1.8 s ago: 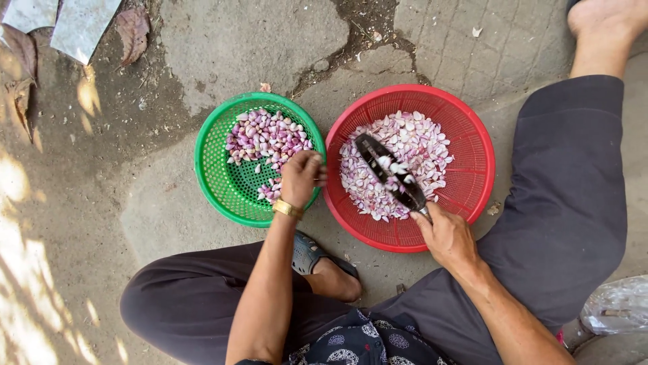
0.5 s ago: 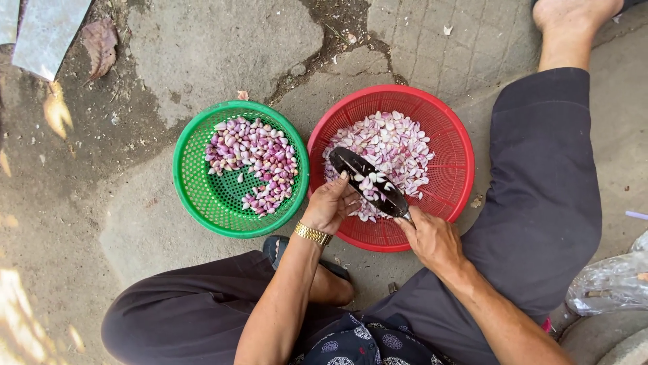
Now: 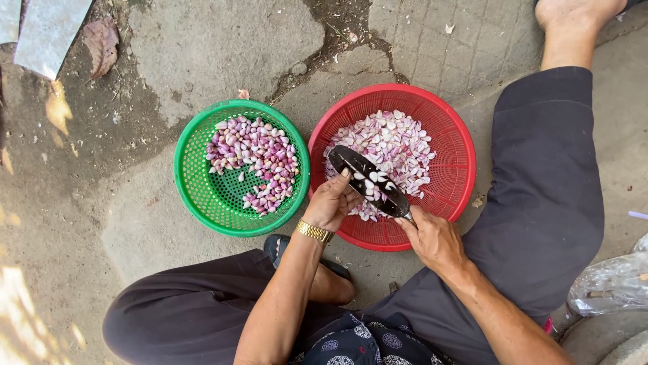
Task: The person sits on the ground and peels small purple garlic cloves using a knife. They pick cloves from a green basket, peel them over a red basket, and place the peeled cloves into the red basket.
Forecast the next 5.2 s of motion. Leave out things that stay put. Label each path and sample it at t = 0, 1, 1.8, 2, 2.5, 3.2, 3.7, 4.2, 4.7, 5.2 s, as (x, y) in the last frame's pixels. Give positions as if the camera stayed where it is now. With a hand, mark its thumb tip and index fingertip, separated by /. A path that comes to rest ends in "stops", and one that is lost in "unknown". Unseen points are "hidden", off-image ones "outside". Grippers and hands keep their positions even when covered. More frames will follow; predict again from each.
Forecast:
black slotted slicing knife: (371, 182) (381, 170) (373, 185) (373, 185) (375, 186) (388, 164) (381, 167) (365, 188) (376, 174) (373, 177)
left hand: (343, 177)/(351, 181) (291, 159)/(299, 152) (344, 170)/(361, 173) (339, 165)/(357, 169) (351, 184)/(354, 180) (287, 174)/(281, 175) (287, 157)/(294, 155) (336, 171)/(340, 169) (357, 176)/(365, 179) (353, 170)/(362, 170)
right hand: (401, 222)/(409, 216) (405, 216)/(411, 211) (406, 223)/(409, 224) (406, 225)/(410, 225) (407, 226)/(414, 223) (410, 208)/(420, 213) (406, 210)/(413, 214) (397, 228)/(404, 220) (407, 215)/(409, 215) (404, 219)/(410, 216)

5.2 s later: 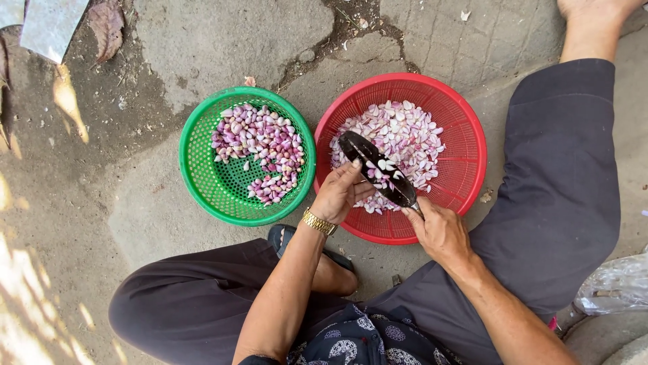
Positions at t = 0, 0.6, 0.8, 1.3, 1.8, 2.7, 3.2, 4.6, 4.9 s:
black slotted slicing knife: (378, 169) (381, 168) (377, 175) (385, 164) (397, 157) (376, 177) (387, 160) (392, 157) (387, 164)
left hand: (358, 162)/(367, 163) (364, 165)/(371, 160) (355, 166)/(361, 162) (370, 172)/(371, 173) (293, 167)/(288, 167) (342, 161)/(352, 170) (362, 167)/(372, 171) (285, 166)/(280, 166) (300, 144)/(301, 142)
right hand: (408, 213)/(414, 210) (411, 210)/(415, 210) (409, 215)/(416, 213) (413, 208)/(418, 207) (416, 202)/(426, 206) (408, 216)/(413, 214) (415, 204)/(419, 206) (409, 201)/(418, 205) (408, 208)/(415, 209)

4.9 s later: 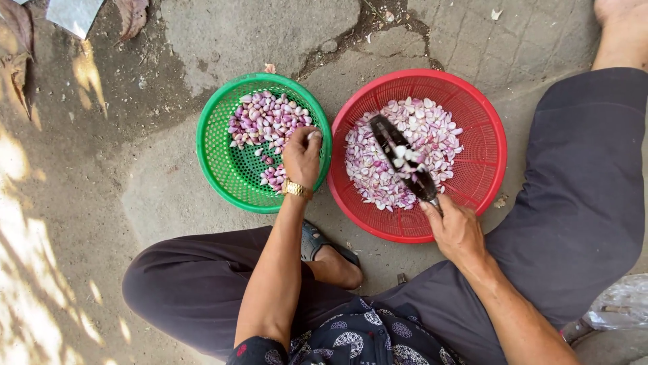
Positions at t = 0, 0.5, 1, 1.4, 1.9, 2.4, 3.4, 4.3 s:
black slotted slicing knife: (404, 159) (389, 176) (394, 172) (396, 175) (452, 135) (439, 140) (419, 146) (400, 162)
left hand: (316, 135)/(318, 132) (352, 147)/(371, 155) (372, 159)/(378, 169) (379, 161)/(383, 166) (359, 152)/(360, 149) (367, 140)/(366, 133) (366, 147)/(375, 154) (376, 149)/(382, 146)
right hand: (423, 205)/(429, 207) (419, 216)/(426, 215) (420, 215)/(430, 213) (423, 219)/(431, 218) (455, 192)/(459, 201) (447, 194)/(453, 201) (432, 198)/(438, 202) (424, 209)/(436, 203)

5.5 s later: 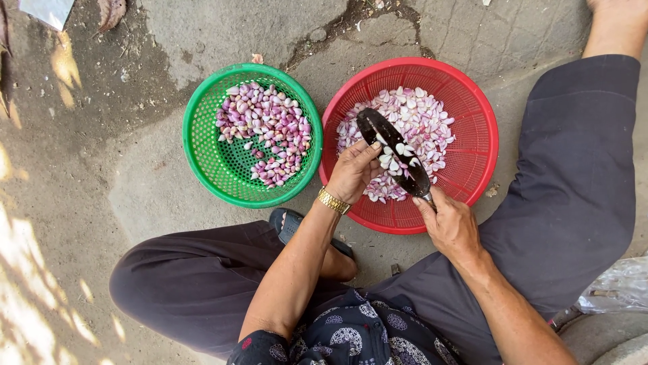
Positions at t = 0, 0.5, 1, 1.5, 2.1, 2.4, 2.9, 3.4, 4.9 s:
black slotted slicing knife: (394, 153) (394, 153) (411, 140) (409, 140) (400, 152) (388, 159) (397, 149) (392, 161) (400, 148)
left hand: (377, 148)/(383, 141) (369, 139)/(385, 147) (368, 158)/(379, 152) (292, 144)/(289, 140) (335, 134)/(362, 144) (359, 145)/(376, 151) (372, 151)/(382, 156) (367, 151)/(376, 156) (291, 136)/(290, 128)

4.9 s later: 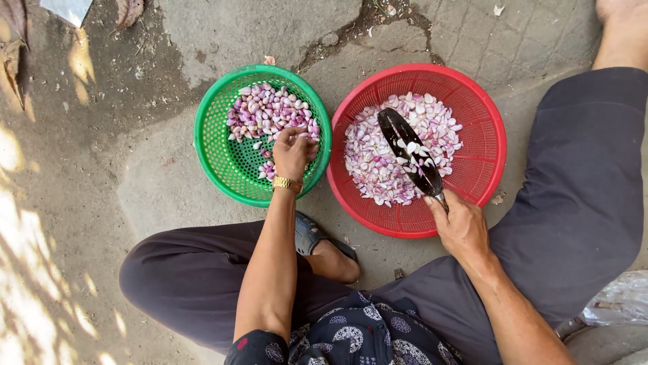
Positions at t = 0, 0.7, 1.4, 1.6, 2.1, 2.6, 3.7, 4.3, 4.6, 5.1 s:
black slotted slicing knife: (411, 153) (392, 173) (395, 173) (397, 167) (398, 168) (410, 152) (406, 154) (397, 162) (389, 170) (401, 162)
left hand: (303, 138)/(302, 130) (359, 144)/(375, 151) (371, 150)/(380, 150) (370, 153)/(383, 161) (375, 157)/(382, 161) (326, 144)/(325, 142) (301, 162)/(298, 161) (340, 139)/(345, 139) (334, 135)/(365, 138) (372, 154)/(388, 159)
right hand: (428, 199)/(435, 207) (422, 212)/(428, 211) (422, 216)/(430, 215) (423, 211)/(432, 211) (425, 211)/(433, 213) (427, 198)/(437, 206) (424, 201)/(433, 201) (423, 206)/(430, 201) (420, 212)/(426, 206) (425, 205)/(432, 202)

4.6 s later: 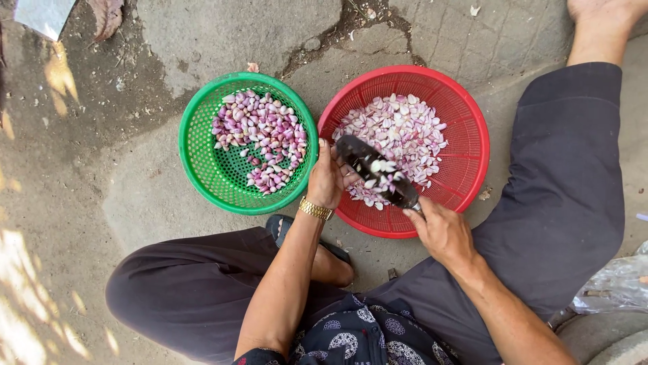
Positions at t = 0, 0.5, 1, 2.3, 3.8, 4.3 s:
black slotted slicing knife: (378, 172) (389, 163) (385, 166) (398, 155) (382, 169) (389, 159)
left hand: (320, 139)/(352, 141) (359, 156)/(376, 161) (357, 157)/(368, 155) (380, 174)/(382, 166) (350, 155)/(361, 161) (365, 157)/(377, 159)
right hand: (410, 214)/(416, 206) (414, 206)/(422, 202) (413, 209)/(419, 209) (419, 203)/(428, 204) (411, 210)/(417, 211) (416, 204)/(420, 206)

